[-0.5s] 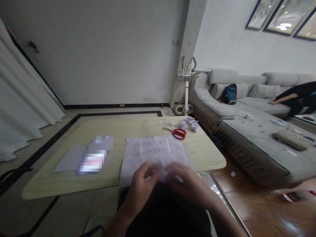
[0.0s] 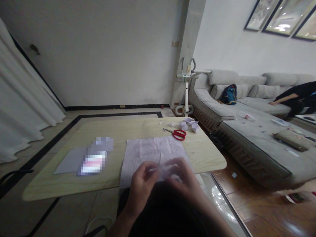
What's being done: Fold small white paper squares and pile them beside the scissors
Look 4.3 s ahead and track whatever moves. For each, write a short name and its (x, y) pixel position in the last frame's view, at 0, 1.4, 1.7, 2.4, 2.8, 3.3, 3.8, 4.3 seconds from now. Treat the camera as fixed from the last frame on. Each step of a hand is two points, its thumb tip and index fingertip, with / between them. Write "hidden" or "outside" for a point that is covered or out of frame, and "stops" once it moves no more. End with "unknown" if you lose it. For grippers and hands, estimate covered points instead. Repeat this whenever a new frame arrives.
folded white paper piece: (159, 165) (160, 174) (160, 175) (155, 178) (154, 177) (150, 166) (147, 171) (148, 178)
folded white paper piece: (166, 171) (166, 174) (167, 176) (167, 174) (166, 173) (167, 173) (168, 176) (172, 181)
left hand: (159, 169)/(157, 168) (155, 181)/(161, 183) (157, 183)/(167, 186) (159, 182)/(168, 182) (158, 181)/(166, 180) (142, 176)/(145, 176) (140, 182)/(143, 182) (139, 190)/(144, 190)
right hand: (168, 178)/(168, 167) (167, 182)/(167, 173) (166, 183)/(167, 172) (168, 181)/(167, 175) (168, 181)/(165, 173) (167, 181)/(167, 171) (170, 185)/(168, 176) (178, 189)/(174, 174)

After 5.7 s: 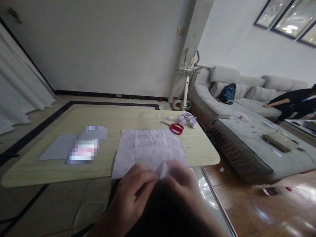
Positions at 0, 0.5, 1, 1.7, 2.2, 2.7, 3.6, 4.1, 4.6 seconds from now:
left hand: (152, 180)/(159, 184) (151, 179)/(161, 180) (151, 177)/(162, 176) (157, 175)/(160, 164) (159, 179)/(163, 165) (160, 180)/(163, 167) (157, 174)/(161, 166) (160, 173)/(162, 165) (159, 169)/(161, 168)
right hand: (163, 176)/(162, 171) (164, 175)/(162, 165) (165, 175)/(162, 161) (169, 172)/(166, 163) (170, 172)/(165, 163) (171, 171)/(167, 165) (168, 170)/(163, 166) (170, 177)/(166, 174) (167, 173)/(164, 171)

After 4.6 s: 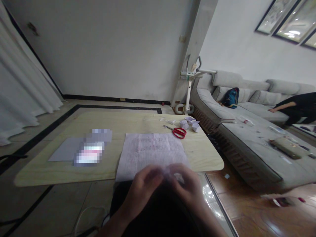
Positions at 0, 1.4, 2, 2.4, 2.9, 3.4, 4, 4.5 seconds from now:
right hand: (170, 177)/(167, 175) (165, 172)/(163, 173) (168, 171)/(165, 165) (170, 170)/(168, 170) (169, 172)/(166, 167) (170, 175)/(163, 167) (171, 168)/(166, 167) (171, 171)/(167, 169)

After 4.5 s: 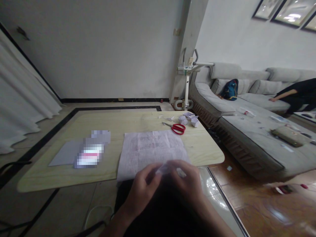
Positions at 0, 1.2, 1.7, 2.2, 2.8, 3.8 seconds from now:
folded white paper piece: (163, 170) (161, 182) (162, 190) (164, 193) (166, 196) (163, 177)
left hand: (160, 173)/(164, 166) (161, 187)/(163, 193) (156, 188)/(161, 193) (155, 190)/(162, 193) (155, 192)/(162, 196) (159, 179)/(161, 169)
right hand: (171, 167)/(167, 166) (169, 181)/(164, 187) (172, 184)/(169, 193) (170, 189)/(171, 201) (171, 192)/(170, 206) (176, 179)/(172, 185)

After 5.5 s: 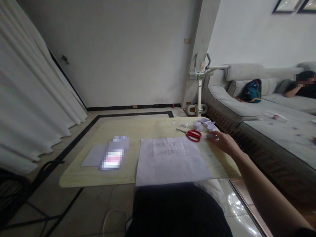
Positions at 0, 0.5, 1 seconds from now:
right hand: (209, 138)/(209, 135) (212, 137)/(211, 131) (206, 154)/(203, 149)

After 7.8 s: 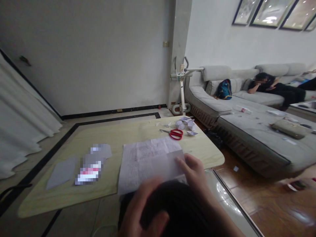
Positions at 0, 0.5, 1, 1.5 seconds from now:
white paper square: (167, 166) (164, 173) (164, 180) (163, 183)
left hand: (151, 194)/(154, 175) (152, 170)/(147, 183) (149, 170)/(145, 184) (153, 173)/(152, 186)
right hand: (176, 157)/(180, 169) (172, 165)/(172, 172) (179, 168)/(169, 167) (167, 172)/(163, 165)

